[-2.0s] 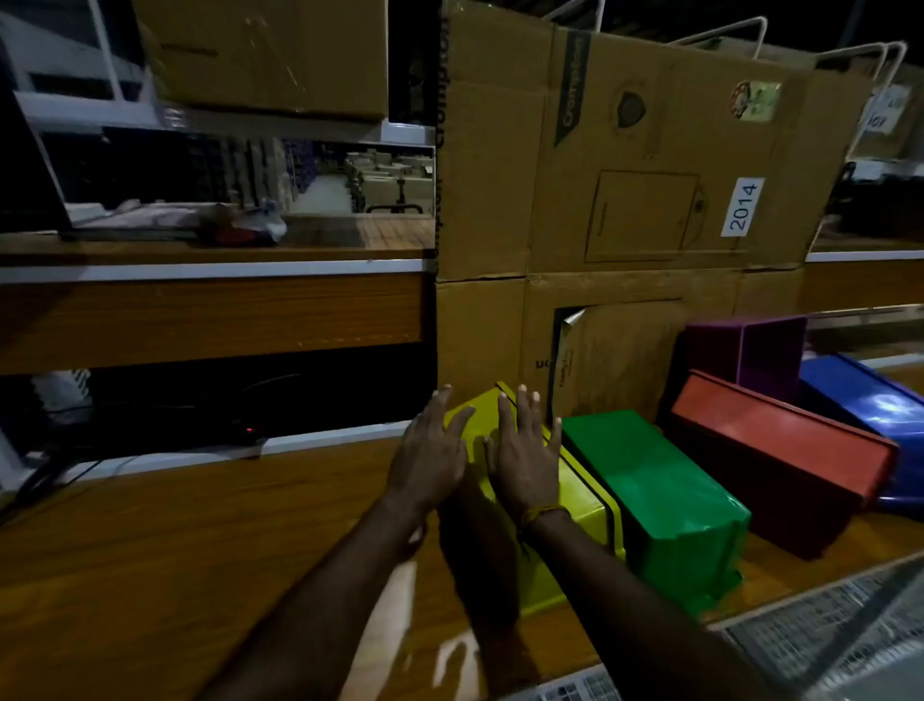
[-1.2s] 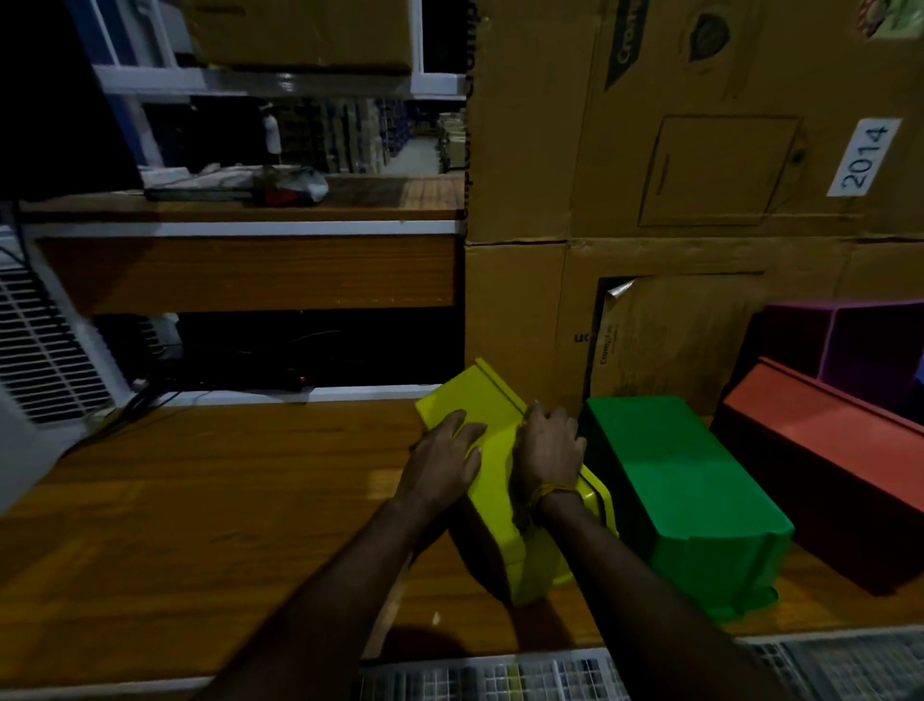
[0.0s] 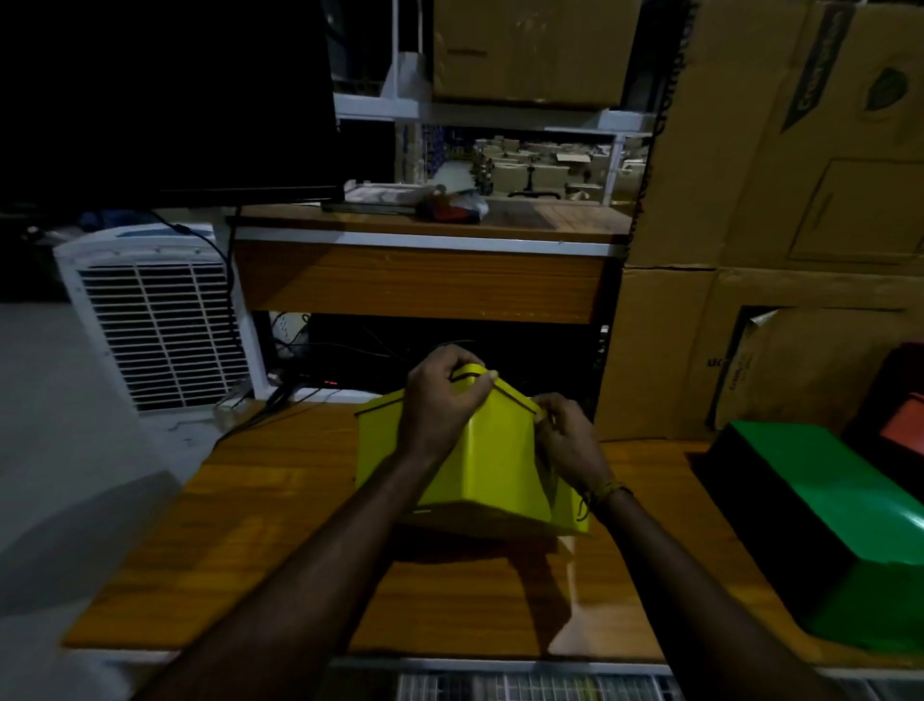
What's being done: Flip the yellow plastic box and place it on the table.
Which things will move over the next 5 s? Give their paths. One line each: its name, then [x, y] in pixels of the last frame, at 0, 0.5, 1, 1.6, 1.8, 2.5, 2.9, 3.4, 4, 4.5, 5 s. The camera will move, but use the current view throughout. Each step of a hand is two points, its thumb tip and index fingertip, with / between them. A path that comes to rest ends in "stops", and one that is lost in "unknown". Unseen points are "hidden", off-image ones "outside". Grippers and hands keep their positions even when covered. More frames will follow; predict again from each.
yellow plastic box: [476, 460] [510, 468] [522, 464] [521, 512] [520, 519] [531, 500] [513, 488] [503, 501] [524, 520] [536, 488] [517, 501]
left hand: [491, 374]/[477, 373] [505, 393]/[481, 374] [481, 382]/[480, 380] [456, 459]/[459, 453] [443, 488]/[461, 484] [463, 507]/[476, 490] [502, 529]/[485, 521] [531, 536]/[542, 542] [477, 489]/[475, 484] [483, 379]/[479, 393] [464, 442]/[461, 434]
right hand: [535, 414]/[527, 408] [597, 411]/[588, 407] [620, 412]/[597, 413] [589, 484]/[586, 466] [552, 488]/[561, 478] [525, 558]/[516, 536] [552, 527]/[557, 524] [553, 531]/[584, 511] [587, 522]/[600, 511] [629, 416]/[617, 422] [593, 474]/[589, 467]

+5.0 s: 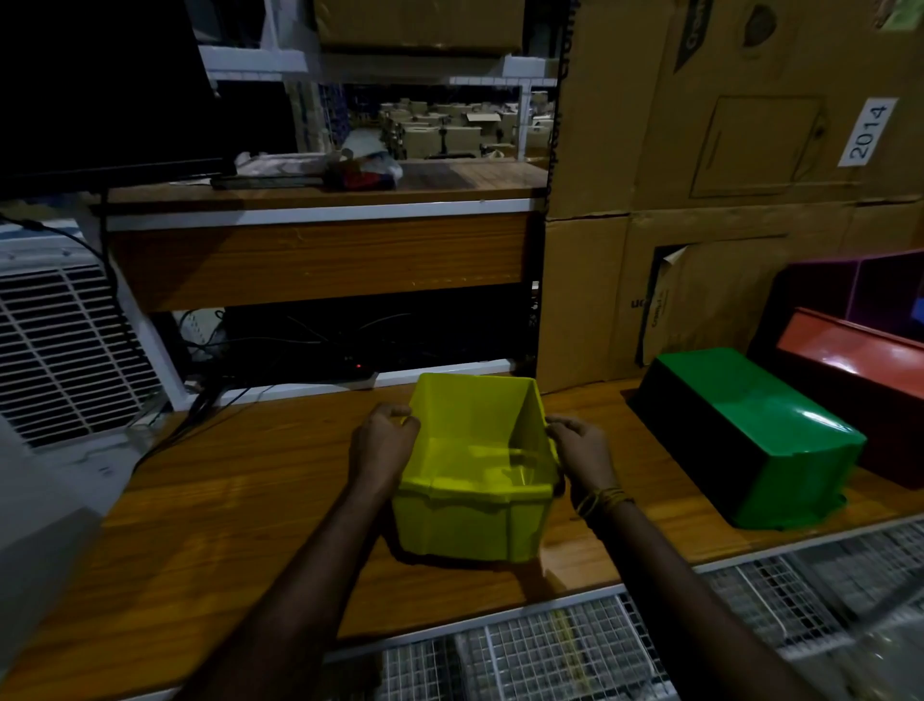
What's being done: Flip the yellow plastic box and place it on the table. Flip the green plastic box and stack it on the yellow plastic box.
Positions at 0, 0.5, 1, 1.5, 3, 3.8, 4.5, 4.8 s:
yellow plastic box: [474, 465] [442, 476] [310, 493] [232, 497] hidden [194, 497] stops
green plastic box: [751, 437] [751, 437] [751, 437] [751, 437] [772, 411] [666, 412] [509, 409] [491, 433]
left hand: [413, 417]/[409, 409] [374, 454]/[370, 449] [224, 512]/[227, 497] [123, 529]/[126, 511] [757, 421]/[702, 407] [597, 414]/[570, 411] [451, 497]/[422, 454] [432, 472]/[408, 463]
right hand: [543, 426]/[538, 420] [503, 463]/[501, 452] [336, 498]/[341, 474] [244, 509]/[245, 489] [800, 419]/[823, 419] [673, 380]/[672, 381] [541, 496]/[557, 457] [541, 515]/[554, 476]

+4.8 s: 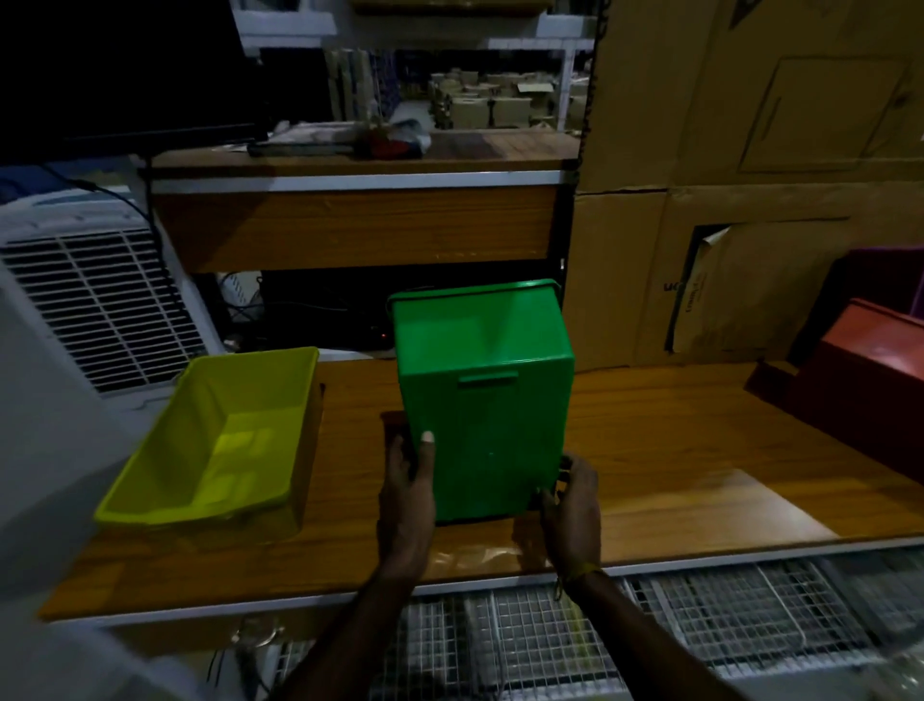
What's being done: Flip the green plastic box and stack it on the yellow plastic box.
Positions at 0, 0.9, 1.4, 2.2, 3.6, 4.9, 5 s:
green plastic box: [484, 402] [519, 408] [485, 448] [448, 453] [504, 458] [504, 444] [510, 440]
left hand: [427, 437]/[410, 427] [431, 425]/[399, 381] [403, 423]/[401, 435] [511, 514]/[495, 495] [535, 523]/[518, 518] [432, 392]/[427, 378] [433, 399]/[428, 384]
right hand: [540, 490]/[555, 454] [544, 448]/[592, 383] [579, 438]/[572, 415] [513, 508]/[514, 474] [563, 485]/[546, 466] [537, 383]/[539, 387] [537, 390]/[539, 391]

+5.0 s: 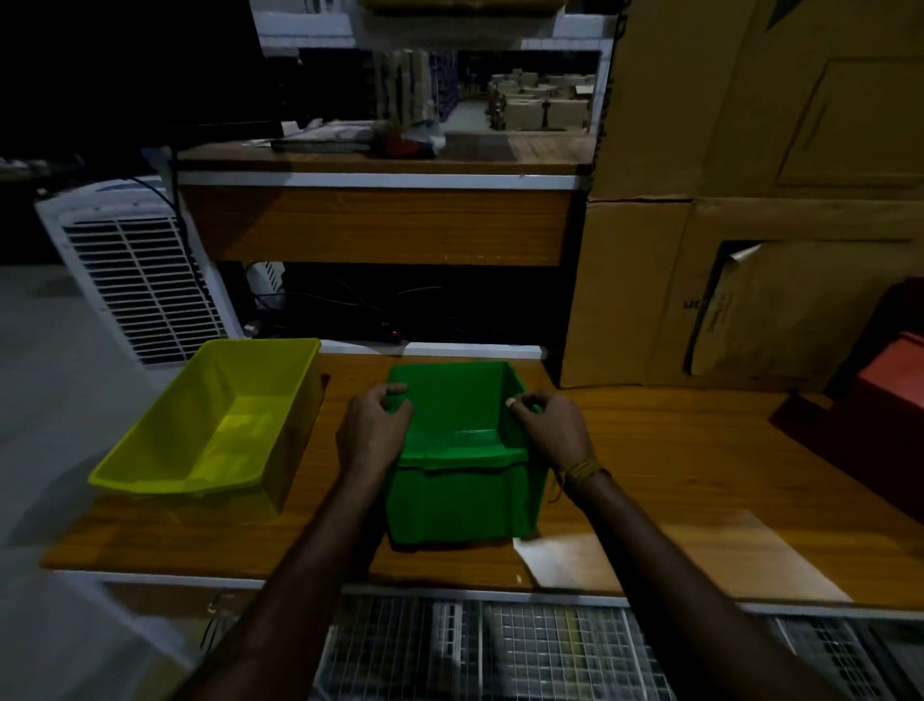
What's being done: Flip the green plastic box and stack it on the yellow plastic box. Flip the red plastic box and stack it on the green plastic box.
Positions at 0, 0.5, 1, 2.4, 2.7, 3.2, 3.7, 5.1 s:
green plastic box: [462, 452] [533, 404] [457, 353] outside [34, 383] [240, 405] stops
red plastic box: [881, 419] [881, 419] [881, 419] [881, 419] [881, 419] [881, 419] [881, 419] [901, 378]
left hand: [404, 401]/[403, 385] [428, 456]/[426, 441] [393, 401]/[392, 391] [137, 394]/[145, 392] [149, 413]/[157, 408] [354, 421]/[357, 399] [604, 425]/[601, 398] [831, 362]/[815, 342]
right hand: [512, 403]/[518, 404] [521, 435]/[519, 431] [482, 395]/[479, 388] [218, 403]/[223, 397] [216, 426]/[226, 416] [373, 423]/[386, 396] [633, 430]/[644, 402] outside

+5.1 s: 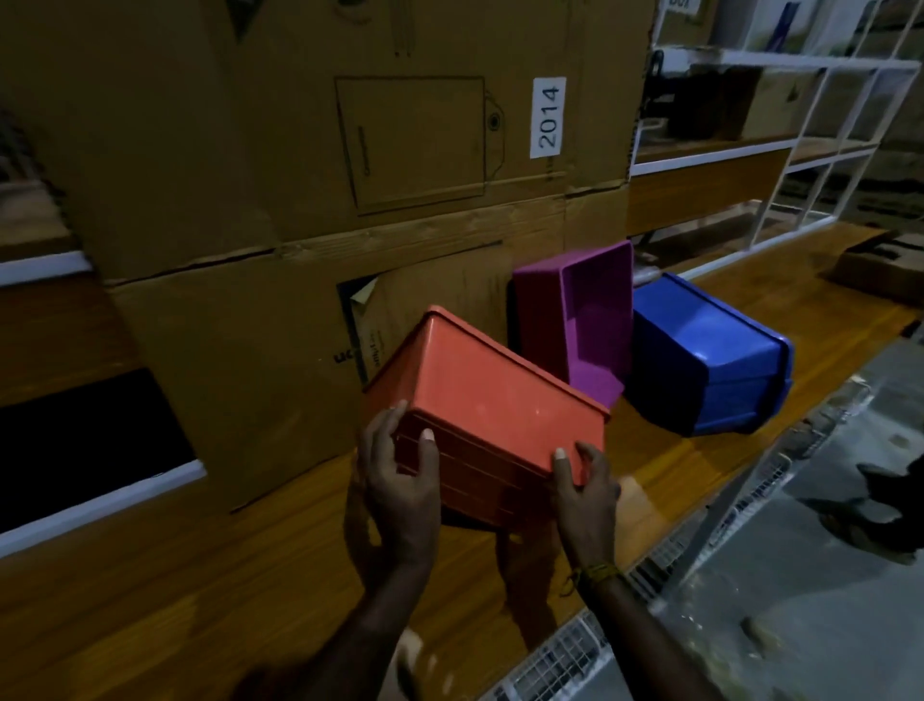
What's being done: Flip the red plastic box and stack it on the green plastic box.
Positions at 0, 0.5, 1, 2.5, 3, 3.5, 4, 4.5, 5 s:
red plastic box: [488, 419] [256, 587] outside outside outside outside outside outside outside

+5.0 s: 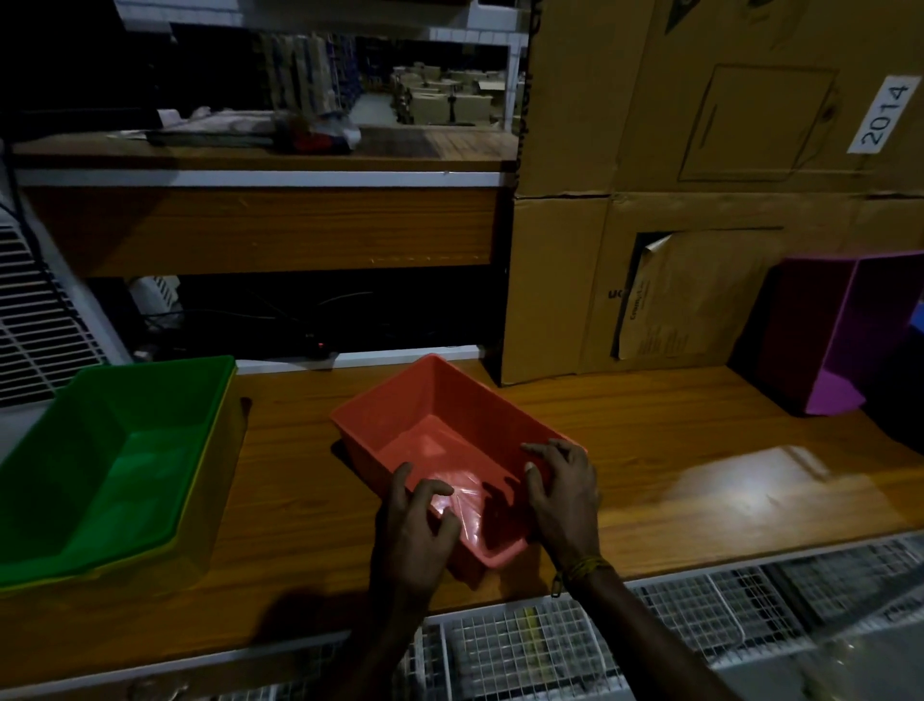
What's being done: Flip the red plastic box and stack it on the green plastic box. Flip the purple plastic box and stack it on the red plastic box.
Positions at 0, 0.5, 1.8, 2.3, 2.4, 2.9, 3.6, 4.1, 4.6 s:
red plastic box: [455, 463] [414, 449] [274, 357] [144, 388] [147, 401] [169, 449] [153, 452] [153, 452] hidden
left hand: [449, 512]/[450, 494] [343, 485]/[364, 461] [96, 346]/[111, 337] outside outside [7, 475]/[17, 465] [143, 457]/[135, 430] [493, 460]/[485, 427] [653, 475]/[647, 440]
right hand: [532, 468]/[528, 447] [475, 445]/[471, 424] [228, 350]/[229, 335] [56, 379]/[58, 365] [61, 393]/[63, 379] [89, 466]/[97, 449] [202, 467]/[225, 430] [525, 463]/[540, 429] [685, 468]/[698, 440]

